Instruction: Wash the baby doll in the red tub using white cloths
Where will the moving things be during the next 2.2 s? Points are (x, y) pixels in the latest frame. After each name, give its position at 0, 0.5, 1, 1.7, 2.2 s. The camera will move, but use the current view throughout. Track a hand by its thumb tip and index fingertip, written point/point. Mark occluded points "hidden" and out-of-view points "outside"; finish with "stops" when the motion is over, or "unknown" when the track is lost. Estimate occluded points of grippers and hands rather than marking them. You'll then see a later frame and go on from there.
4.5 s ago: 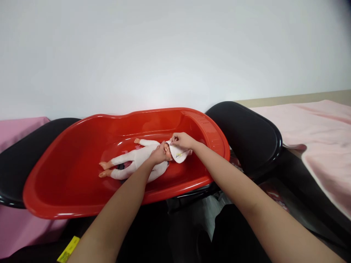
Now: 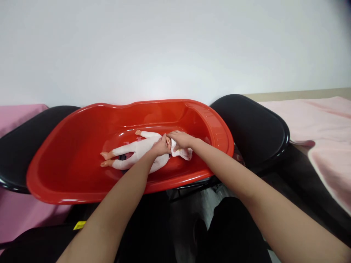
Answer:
right hand: (174, 149)/(167, 140) (174, 149)/(167, 141) (173, 142)/(168, 140) (173, 146)/(168, 139) (174, 146)/(172, 139)

